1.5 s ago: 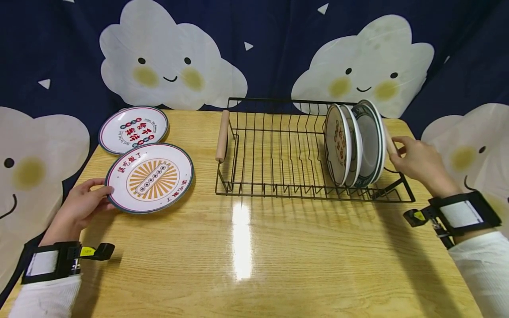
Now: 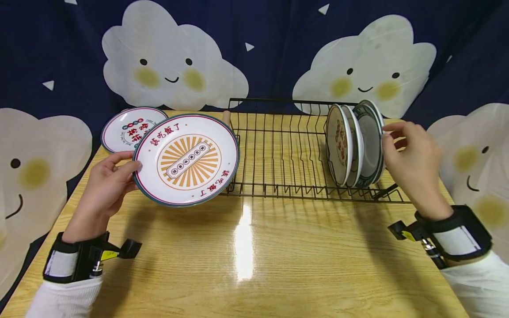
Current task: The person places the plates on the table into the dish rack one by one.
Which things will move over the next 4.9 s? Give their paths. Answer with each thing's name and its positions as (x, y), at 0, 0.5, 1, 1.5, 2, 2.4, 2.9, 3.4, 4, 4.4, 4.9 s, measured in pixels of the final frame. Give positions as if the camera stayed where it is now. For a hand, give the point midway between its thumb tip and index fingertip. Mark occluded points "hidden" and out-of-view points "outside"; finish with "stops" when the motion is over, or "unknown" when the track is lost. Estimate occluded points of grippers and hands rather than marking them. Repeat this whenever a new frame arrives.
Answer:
white plate with orange sunburst pattern: (187, 160) (217, 159) (239, 158) (254, 158) (261, 156) (264, 156) (264, 151) (267, 147) (278, 137) (291, 132) (304, 131)
left hand: (144, 158) (175, 154) (197, 151) (212, 151) (218, 151) (221, 152) (221, 150) (222, 146) (214, 139) (220, 138) (223, 138)
right hand: (388, 131) (361, 137) (331, 143) (304, 149) (300, 152) (304, 149) (303, 145) (307, 136) (316, 122) (324, 115) (334, 109)

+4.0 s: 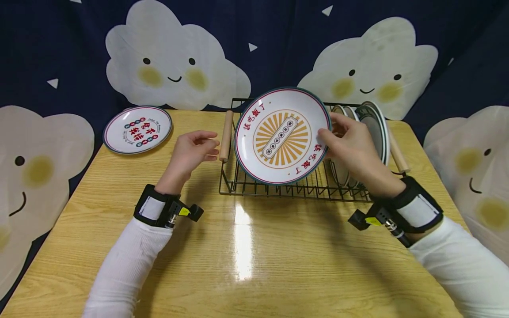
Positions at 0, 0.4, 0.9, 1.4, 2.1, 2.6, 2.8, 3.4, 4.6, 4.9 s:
white plate with orange sunburst pattern: (282, 137) (295, 132) (309, 131) (317, 129) (329, 129) (335, 130) (337, 130) (343, 134) (338, 145) (337, 146)
right hand: (321, 122) (329, 115) (338, 110) (345, 110) (356, 110) (361, 111) (362, 111) (367, 112) (356, 116) (356, 117)

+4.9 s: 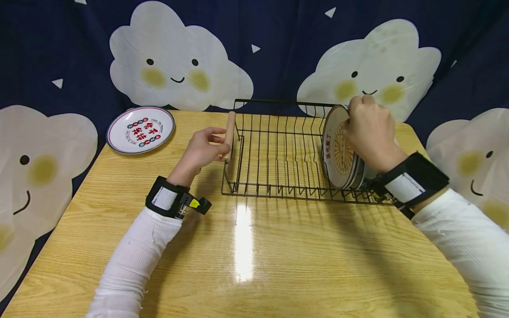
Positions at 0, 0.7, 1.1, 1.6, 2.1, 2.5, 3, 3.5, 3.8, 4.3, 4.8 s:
right hand: (358, 118) (350, 116) (345, 114) (338, 112) (337, 110) (349, 104) (381, 100) (396, 116) (396, 126) (398, 135) (397, 142)

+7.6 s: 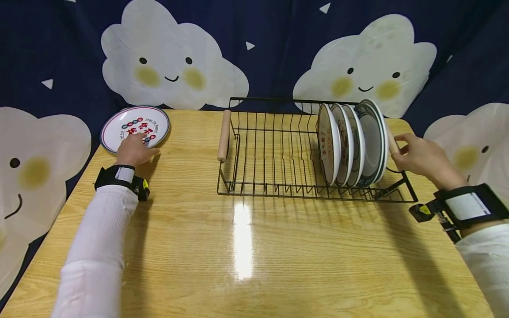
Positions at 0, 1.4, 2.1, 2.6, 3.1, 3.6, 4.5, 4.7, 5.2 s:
white plate with large red Chinese characters: (136, 130) (136, 130) (145, 129) (152, 130) (157, 134) (161, 138) (169, 125) (173, 124) (188, 123)
left hand: (154, 145) (151, 149) (152, 144) (156, 145) (159, 147) (160, 150) (167, 146) (170, 144) (182, 146)

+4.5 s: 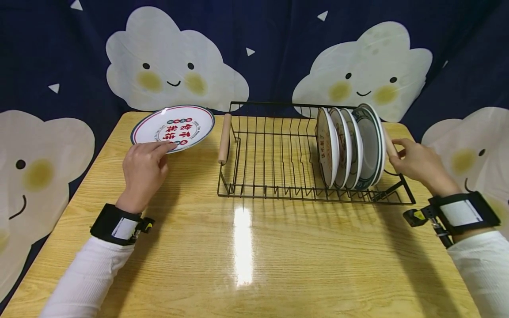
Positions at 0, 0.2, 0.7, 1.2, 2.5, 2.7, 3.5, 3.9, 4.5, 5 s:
white plate with large red Chinese characters: (173, 129) (177, 128) (191, 127) (211, 130) (256, 146) (259, 149) (265, 147) (265, 145) (269, 141) (276, 138)
left hand: (170, 149) (173, 147) (184, 149) (203, 153) (244, 168) (248, 171) (255, 172) (250, 169) (240, 165) (227, 150)
right hand: (393, 148) (393, 148) (395, 144) (403, 126) (313, 141) (308, 141) (306, 139) (305, 137) (310, 132) (316, 128)

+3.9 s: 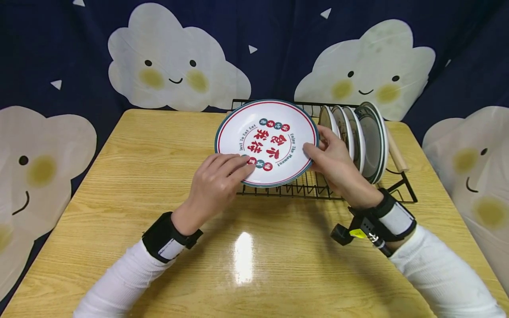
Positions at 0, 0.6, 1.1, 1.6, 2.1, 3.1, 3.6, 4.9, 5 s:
white plate with large red Chinese characters: (267, 143) (271, 139) (279, 136) (284, 134) (290, 133) (302, 134) (308, 135) (320, 134) (322, 134)
left hand: (252, 167) (242, 163) (229, 148) (225, 138) (227, 134) stops
right hand: (308, 135) (312, 131) (318, 126) (320, 121) (325, 115) (328, 107) (331, 105) (341, 110) (343, 110)

